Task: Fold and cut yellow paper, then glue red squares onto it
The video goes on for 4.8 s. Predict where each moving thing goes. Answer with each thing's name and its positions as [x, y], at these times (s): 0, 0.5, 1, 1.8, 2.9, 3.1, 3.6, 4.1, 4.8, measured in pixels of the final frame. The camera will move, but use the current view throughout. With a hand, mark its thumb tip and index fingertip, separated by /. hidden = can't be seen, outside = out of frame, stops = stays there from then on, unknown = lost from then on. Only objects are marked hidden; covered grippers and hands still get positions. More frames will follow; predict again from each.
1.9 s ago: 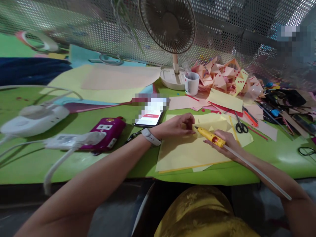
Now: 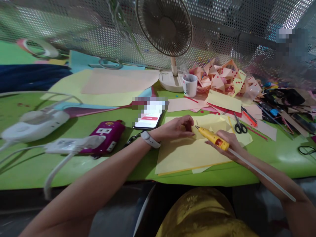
yellow hot glue gun: [214, 138] [253, 123] [274, 124] hidden [273, 128] stops
metal tweezers: hidden hidden [244, 111] [244, 111] [234, 105] [234, 106] [236, 107] [228, 106] [224, 109]
left hand: [195, 135]/[192, 127] [195, 135]/[192, 128] [195, 135]/[190, 128] [195, 135]/[191, 129] [196, 135]/[195, 128] [196, 136]/[196, 128] [196, 136]/[198, 127] stops
right hand: [206, 143]/[217, 143] [238, 125]/[241, 126] [266, 130]/[273, 122] [247, 118]/[244, 118] [237, 97]/[238, 94] [235, 101]/[236, 104] [234, 105]/[235, 110] [226, 103]/[227, 105] [222, 105]/[223, 106]

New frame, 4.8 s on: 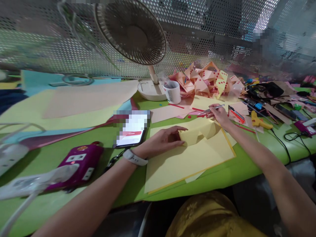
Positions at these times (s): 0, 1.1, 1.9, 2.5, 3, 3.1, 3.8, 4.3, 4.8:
metal tweezers: [212, 110] [211, 110] [210, 110] [213, 109] [214, 109] [214, 109] [212, 110] [218, 105] [207, 118]
small red paper square: hidden hidden hidden hidden hidden hidden [200, 116] [201, 111] [185, 131]
left hand: [185, 143]/[188, 132] [185, 143]/[188, 132] [184, 143]/[189, 132] [185, 143]/[189, 132] [185, 143]/[188, 132] [185, 143]/[188, 132] [185, 143]/[188, 132] [186, 143]/[186, 134] [185, 146]/[179, 141]
right hand: [208, 106]/[210, 107] [207, 106]/[209, 108] [206, 107]/[209, 108] [209, 106]/[211, 108] [210, 105]/[212, 107] [210, 105]/[212, 107] [209, 105]/[211, 107] [212, 102]/[214, 101] [201, 114]/[202, 110]

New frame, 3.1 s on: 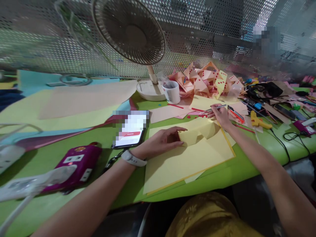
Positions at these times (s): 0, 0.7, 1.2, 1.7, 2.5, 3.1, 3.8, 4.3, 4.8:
metal tweezers: [214, 109] [212, 110] [217, 106] [204, 119] [201, 128] [201, 127] [201, 128] [201, 129] [205, 130]
folded yellow paper strip: [198, 132] [199, 132] [199, 132] [196, 137] [194, 137] stops
small red paper square: hidden [200, 116] [201, 111] [184, 132] [180, 138] stops
left hand: [184, 143]/[188, 132] [184, 143]/[188, 132] [185, 143]/[185, 135] [184, 146]/[178, 141] [185, 146]/[180, 141] [185, 145]/[181, 141] [185, 145]/[180, 141] stops
right hand: [210, 105]/[212, 107] [209, 105]/[211, 106] [212, 102]/[214, 101] [200, 114]/[201, 110] [197, 124]/[198, 121] [197, 124]/[198, 122] [197, 125]/[198, 123] [197, 126]/[197, 124] [195, 127]/[192, 126]

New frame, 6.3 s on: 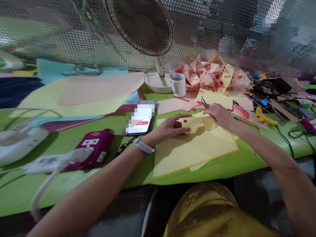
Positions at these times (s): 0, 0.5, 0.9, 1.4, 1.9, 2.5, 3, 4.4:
yellow hot glue gun: [264, 117] [264, 117] [259, 115] [261, 115] [242, 106] [210, 126] [204, 126] [203, 127]
metal tweezers: [207, 108] [202, 113] stops
right hand: [208, 115]/[201, 115] [214, 111]/[201, 109] [260, 122]/[260, 113] [261, 121]/[262, 108] [232, 112]/[232, 112] [205, 135]/[208, 134] [201, 134]/[209, 135] [201, 135]/[210, 136]

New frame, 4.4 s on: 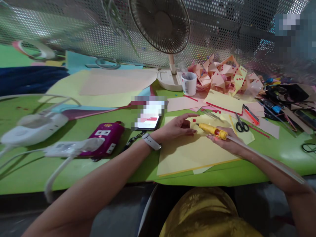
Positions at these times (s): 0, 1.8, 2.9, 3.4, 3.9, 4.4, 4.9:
yellow hot glue gun: [213, 130] hidden [277, 126] stops
metal tweezers: [211, 115] [211, 115] [213, 116] [215, 107] [228, 114] [223, 118] [222, 120]

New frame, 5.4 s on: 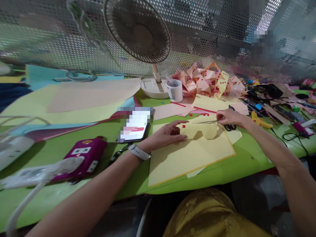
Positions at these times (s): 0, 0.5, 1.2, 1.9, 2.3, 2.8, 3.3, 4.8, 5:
metal tweezers: [208, 122] [209, 113] [206, 111] [215, 105] [215, 107] [215, 108] [214, 108] [204, 115] [205, 115]
small red paper square: hidden hidden hidden hidden [203, 115] [203, 115] [203, 115] [187, 128] [187, 128]
right hand: [220, 122]/[217, 120] [214, 106]/[214, 106] [200, 108]/[206, 108] [210, 102]/[212, 106] [211, 102]/[212, 107] [212, 103]/[212, 108] [210, 103]/[212, 108] [198, 111]/[200, 115] [198, 112]/[200, 115]

